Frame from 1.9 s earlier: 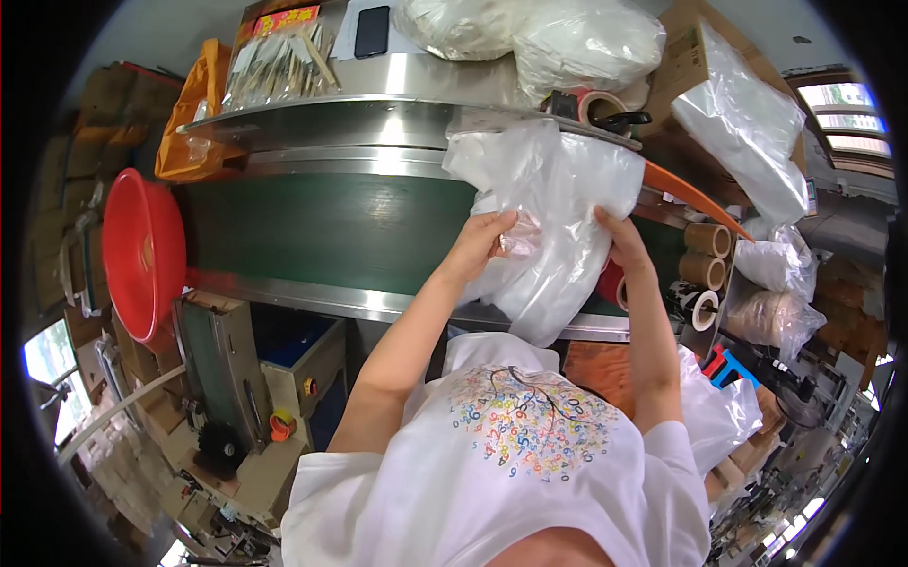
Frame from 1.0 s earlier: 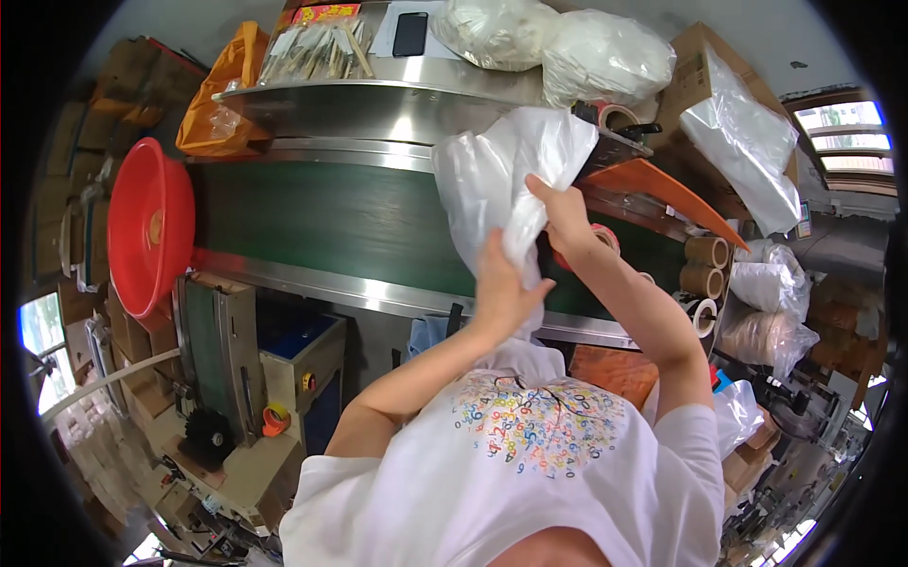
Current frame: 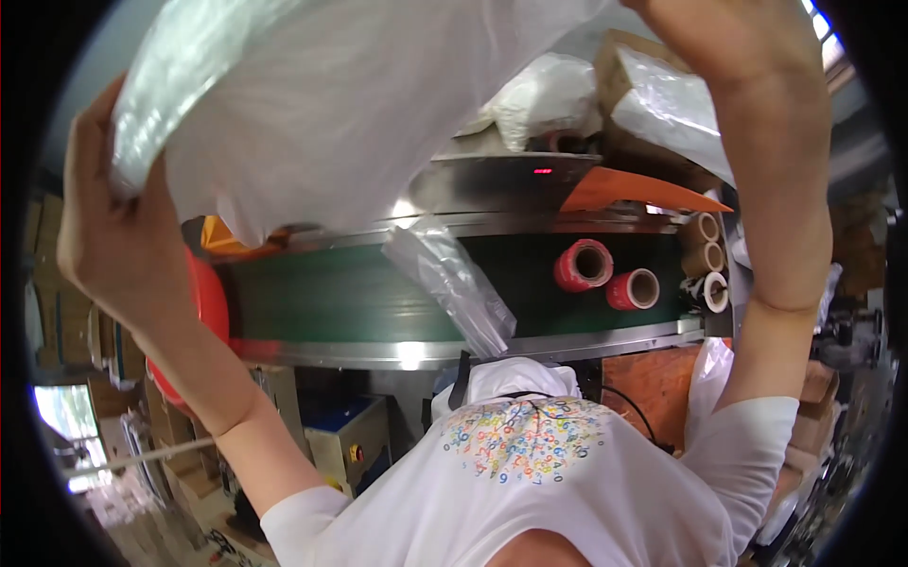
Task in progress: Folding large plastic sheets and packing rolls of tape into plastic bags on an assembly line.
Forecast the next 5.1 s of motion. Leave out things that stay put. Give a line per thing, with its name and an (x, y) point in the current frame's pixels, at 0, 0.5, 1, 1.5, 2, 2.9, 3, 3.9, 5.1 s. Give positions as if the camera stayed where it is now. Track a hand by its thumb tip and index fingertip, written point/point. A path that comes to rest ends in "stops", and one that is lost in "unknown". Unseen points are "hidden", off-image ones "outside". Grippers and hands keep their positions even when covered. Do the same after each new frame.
large folded white plastic sheets: (355, 99) (647, 95) (806, 45) (683, 101) (685, 110) stops
clear plastic bag: (451, 283) (451, 283) (451, 283) (451, 283) (459, 282) (503, 231) (533, 231) (652, 224) (694, 126)

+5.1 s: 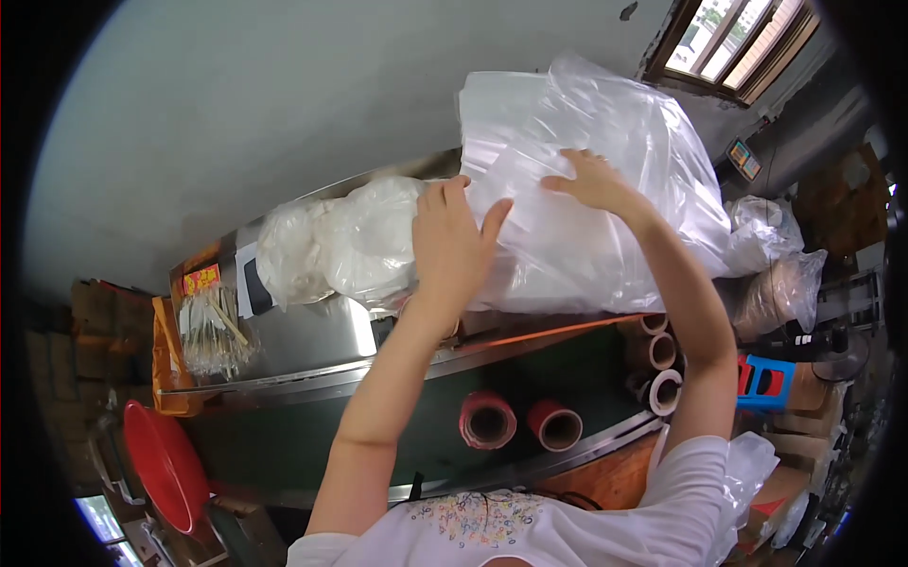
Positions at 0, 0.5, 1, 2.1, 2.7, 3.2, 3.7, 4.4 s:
clear plastic bag: (603, 198) (582, 216) (577, 198) (575, 216) (601, 185) (675, 116) (680, 298) (429, 438)
thick red tape roll with ragged edge: (487, 419) (487, 419) (488, 422) (521, 99) (511, 103) (588, 106) (583, 163) (583, 163)
slimmer red tape roll: (555, 424) (555, 424) (614, 408) (628, 188) hidden hidden hidden hidden
left hand: (495, 206)/(469, 182) (484, 238)/(478, 231) (493, 421)/(485, 387) (522, 174)/(521, 125) (526, 166)/(521, 131) (591, 157)/(592, 137) (502, 342)/(499, 325) (282, 282)/(272, 269)
right hand: (545, 186)/(564, 156) (589, 298)/(597, 312) (656, 424)/(660, 405) (579, 243)/(579, 236) (654, 166)/(637, 163) outside (638, 368)/(621, 333) (391, 471)/(401, 474)

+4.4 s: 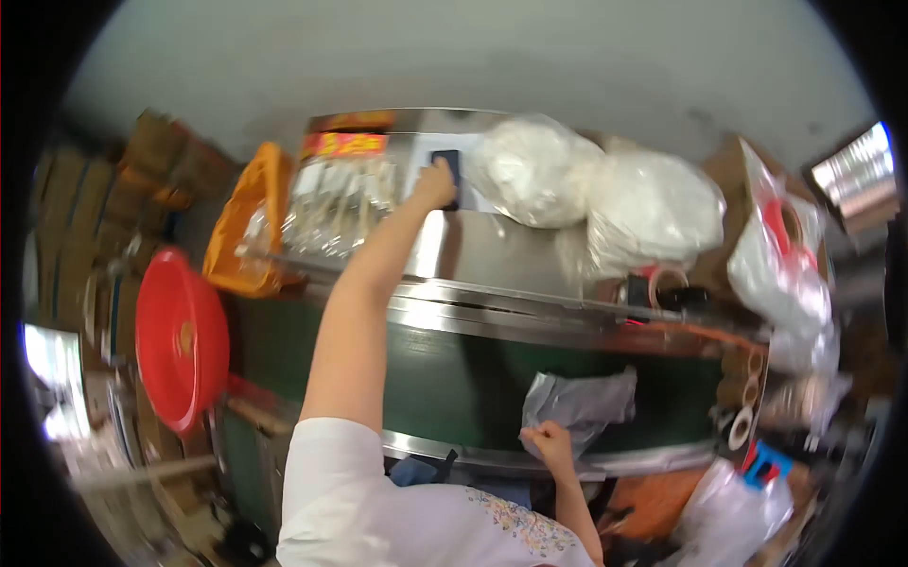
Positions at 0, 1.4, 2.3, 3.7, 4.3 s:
clear plastic bag: (579, 404) (534, 413) (532, 427) hidden (550, 390)
small round bag of white items: (532, 170) (540, 178) (553, 203) stops
left hand: (448, 189)/(439, 171) (523, 222)/(496, 171) (425, 170)/(419, 154) (468, 173)/(446, 142) (414, 218)/(419, 199)
right hand: (520, 432)/(526, 438) (473, 448)/(474, 456) (470, 458)/(475, 466) (471, 433)/(473, 422) (482, 406)/(489, 406)

